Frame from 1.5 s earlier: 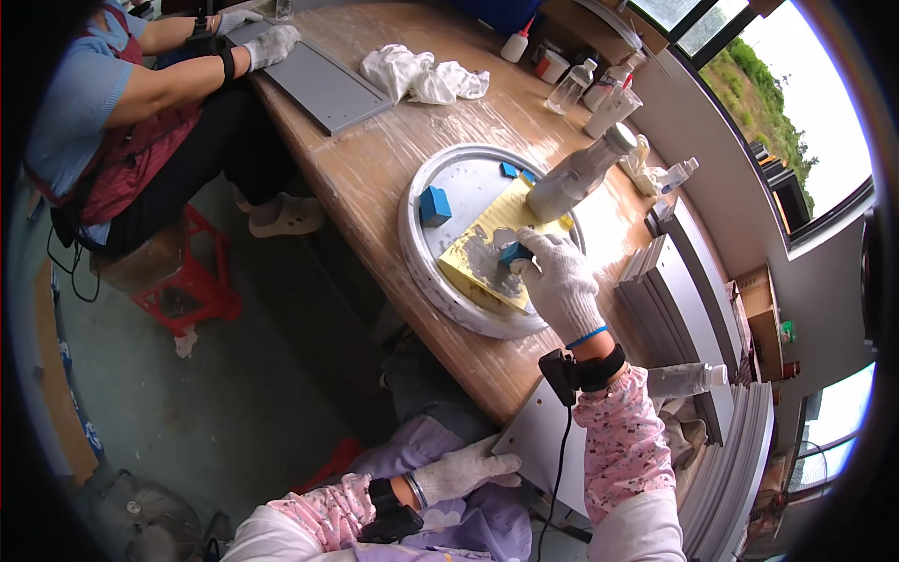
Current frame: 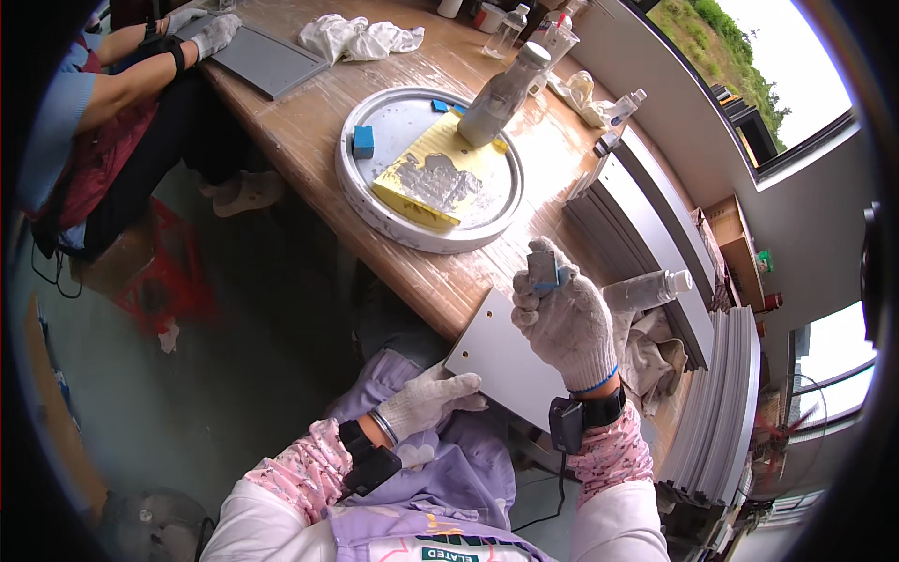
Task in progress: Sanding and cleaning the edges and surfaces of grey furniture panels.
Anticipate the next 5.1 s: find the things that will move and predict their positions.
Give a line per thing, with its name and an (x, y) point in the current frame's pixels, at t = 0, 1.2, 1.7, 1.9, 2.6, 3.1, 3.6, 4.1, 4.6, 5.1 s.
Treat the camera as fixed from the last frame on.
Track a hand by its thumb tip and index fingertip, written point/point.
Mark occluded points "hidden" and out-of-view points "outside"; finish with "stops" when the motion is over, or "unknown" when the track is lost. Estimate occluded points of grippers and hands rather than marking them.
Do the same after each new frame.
blue sponge block: (544, 273) (458, 349) (466, 334) (458, 351) (503, 280) (495, 286) (498, 285) (454, 354) (551, 299) (555, 332)
long grey panel with holes: (559, 382) (551, 388) (548, 383) (547, 384) (555, 371) (547, 375) (538, 374) (541, 366) (542, 370) (518, 376)
left hand: (475, 376)/(486, 363) (491, 391)/(497, 371) (494, 392)/(499, 372) (493, 385)/(497, 369) (494, 384)/(498, 367) (488, 391)/(494, 367) (487, 388)/(492, 368) (489, 399)/(492, 369) (500, 388)/(506, 393) (479, 387)/(493, 390)
right hand: (580, 274)/(534, 247) (475, 358)/(448, 322) (482, 351)/(454, 311) (478, 366)/(445, 325) (511, 292)/(500, 255) (506, 294)/(491, 259) (508, 296)/(496, 261) (465, 374)/(442, 327) (567, 293)/(551, 282) (577, 329)/(549, 318)

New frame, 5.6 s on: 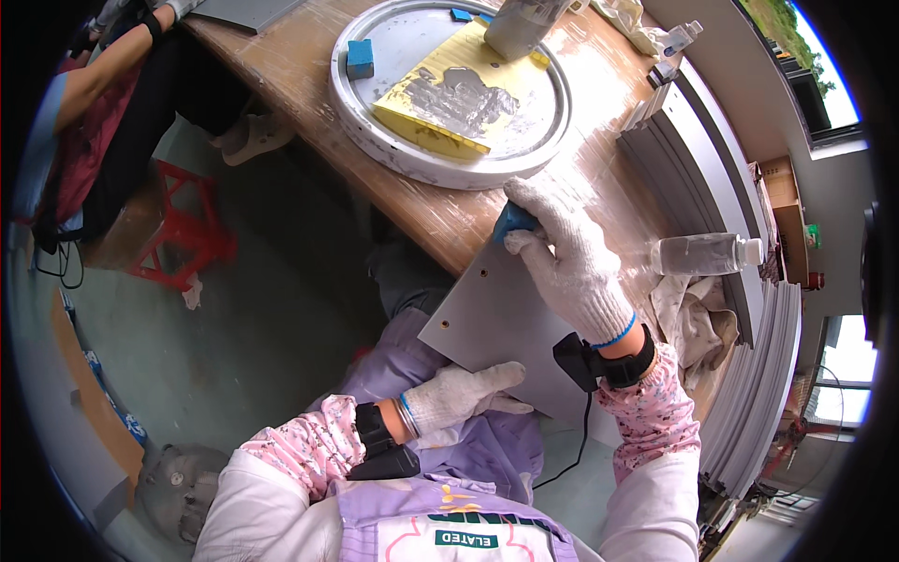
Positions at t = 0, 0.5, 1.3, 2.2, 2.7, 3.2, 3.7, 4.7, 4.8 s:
blue sponge block: (514, 222) (527, 229) (533, 239) (629, 321) (661, 364) (674, 380) (681, 387) (704, 417) (705, 418)
long grey panel with holes: (545, 344) (544, 346) (544, 348) (558, 350) (565, 362) (564, 369) stops
left hand: (521, 369)/(534, 358) (521, 369)/(533, 358) (516, 364)/(529, 357) (501, 363)/(522, 362) (488, 358)/(514, 364) (479, 348)/(506, 349) (464, 336)/(491, 335) (457, 325)/(476, 319) (457, 324)/(476, 318)
right hand: (516, 243)/(516, 192) (526, 246)/(526, 199) (527, 261)/(541, 218) (624, 329)/(641, 301) (653, 368)/(672, 343) (668, 385)/(684, 364) (675, 394)/(691, 374) (696, 416)/(709, 403) (697, 418)/(711, 405)

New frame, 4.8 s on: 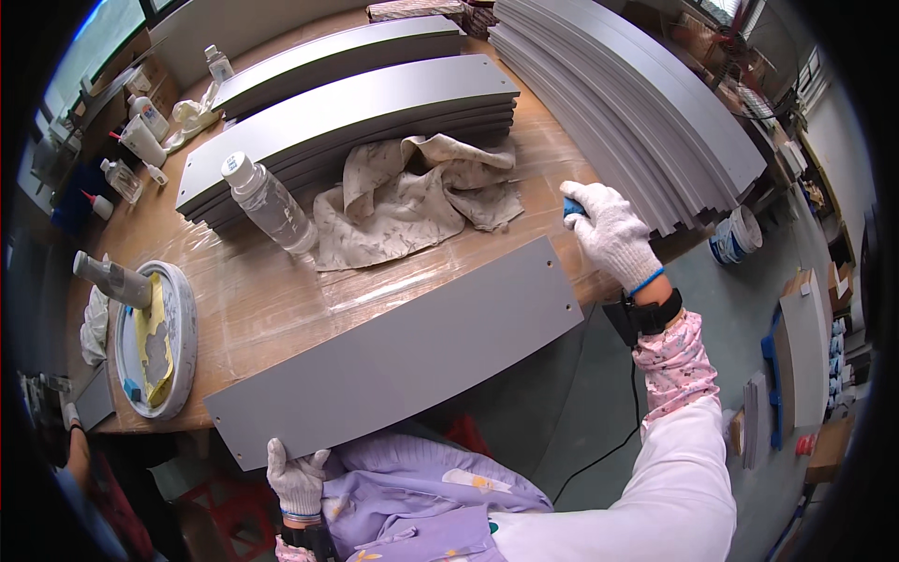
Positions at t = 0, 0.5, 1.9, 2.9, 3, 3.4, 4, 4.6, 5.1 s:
blue sponge block: (573, 208) (566, 219) (557, 230) (596, 328) (603, 326) (590, 323) (593, 325) (590, 324) (606, 322)
right hand: (563, 221)/(559, 192) (563, 224)/(567, 197) (558, 235)/(564, 210) (594, 331)/(604, 302) (599, 335)/(612, 307) (587, 331)/(604, 307) (591, 333)/(606, 307) (582, 331)/(607, 306) (594, 331)/(622, 308)

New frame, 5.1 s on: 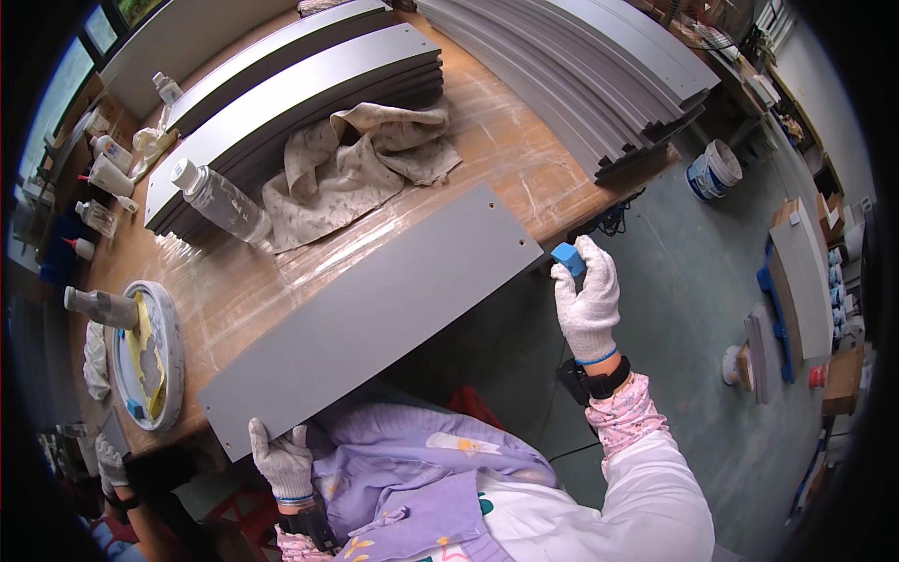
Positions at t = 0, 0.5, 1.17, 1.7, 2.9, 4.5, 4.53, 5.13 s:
blue sponge block: (567, 259) (577, 254) (458, 327) (512, 289) (332, 407) (262, 447) stops
long grey panel with holes: (378, 316) (384, 310) (383, 306) (372, 314) (320, 346) (270, 383) (270, 382) (288, 370)
left hand: (251, 425)/(256, 404) (256, 417)/(261, 398) (264, 410)/(272, 391) (256, 423)/(266, 401) (235, 450)/(258, 416) (244, 444)/(262, 412) (244, 444)/(263, 411) (243, 443)/(267, 406)
right hand: (558, 270)/(581, 241) (562, 264)/(588, 243) (461, 335)/(477, 307) (505, 299)/(524, 272) (358, 406)/(321, 397) (286, 447)/(246, 441) stops

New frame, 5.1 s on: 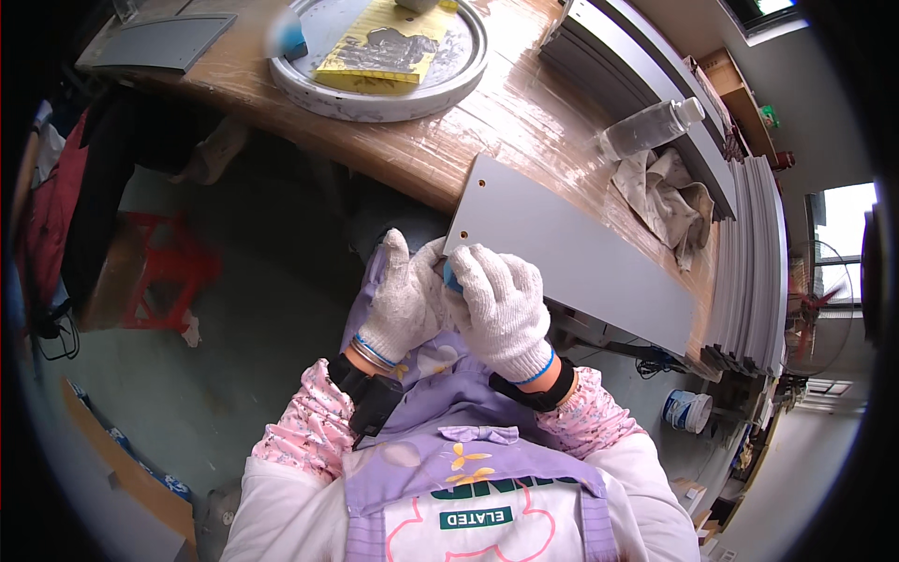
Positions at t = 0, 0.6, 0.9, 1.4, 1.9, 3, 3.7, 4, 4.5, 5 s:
blue sponge block: (452, 275) (542, 305) (588, 327) (682, 369) (668, 271) (449, 56) stops
long grey panel with holes: (579, 260) (563, 258) (566, 266) (583, 272) (555, 251) (567, 260) (577, 265) (594, 273) stops
stained beige rag: (666, 198) (666, 198) (666, 198) (666, 198) (666, 198) (668, 204) (727, 283) (687, 395) (612, 309) (643, 361)
left hand: (383, 229)/(467, 236) (366, 229)/(453, 235) (371, 224)/(448, 228) (386, 226)/(457, 230) (369, 226)/(451, 226) (375, 219)/(456, 225) (377, 216)/(429, 217) (474, 250)/(458, 196) (531, 266)/(577, 240) (535, 262)/(579, 240)
right hand: (455, 294)/(456, 255) (530, 317)/(553, 291) (566, 333)/(599, 317) (675, 364)/(694, 367) (666, 276)/(667, 242) (660, 161)/(665, 161) (762, 319)/(762, 308) (726, 396)/(734, 384) (586, 321)/(606, 297) (661, 368)/(678, 353)

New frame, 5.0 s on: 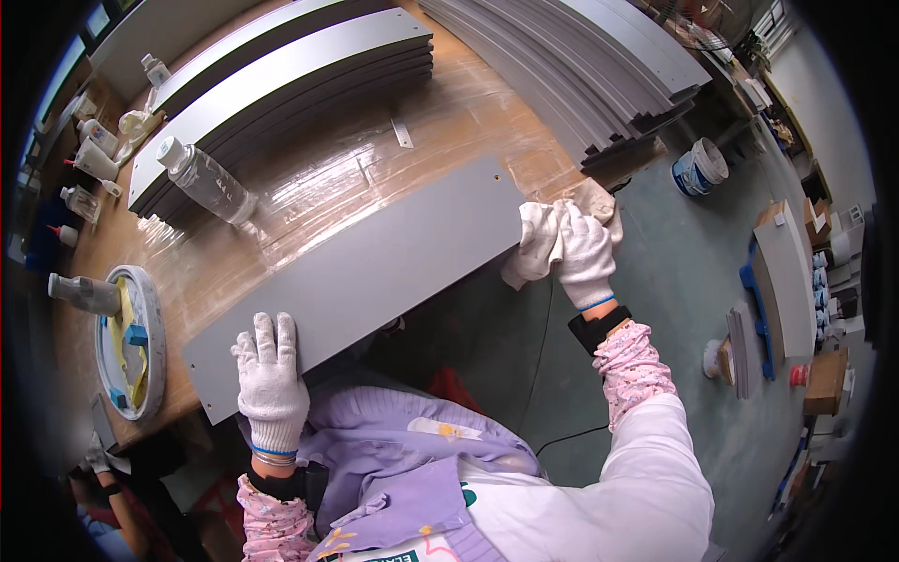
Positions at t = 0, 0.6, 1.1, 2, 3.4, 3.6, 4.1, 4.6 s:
long grey panel with holes: (368, 281) (368, 281) (368, 281) (368, 281) (316, 300) (316, 284) (306, 280) (297, 294)
stained beige rag: (559, 233) (446, 332) (410, 323) (523, 128) (233, 315) (270, 341) (286, 259) (245, 297)
left hand: (278, 368)/(280, 318) (406, 396)/(363, 315) (419, 371)/(388, 307) (326, 349)/(325, 308) (257, 386)/(273, 373) (270, 378)/(273, 361) (263, 379)/(275, 363) (259, 382)/(266, 364)
right hand: (562, 238)/(559, 206) (467, 308)/(456, 289) (403, 338)/(389, 299) (505, 128)/(513, 119) (186, 360)/(182, 338) (197, 376)/(188, 361) (201, 298)/(186, 284) (207, 363)/(200, 359)

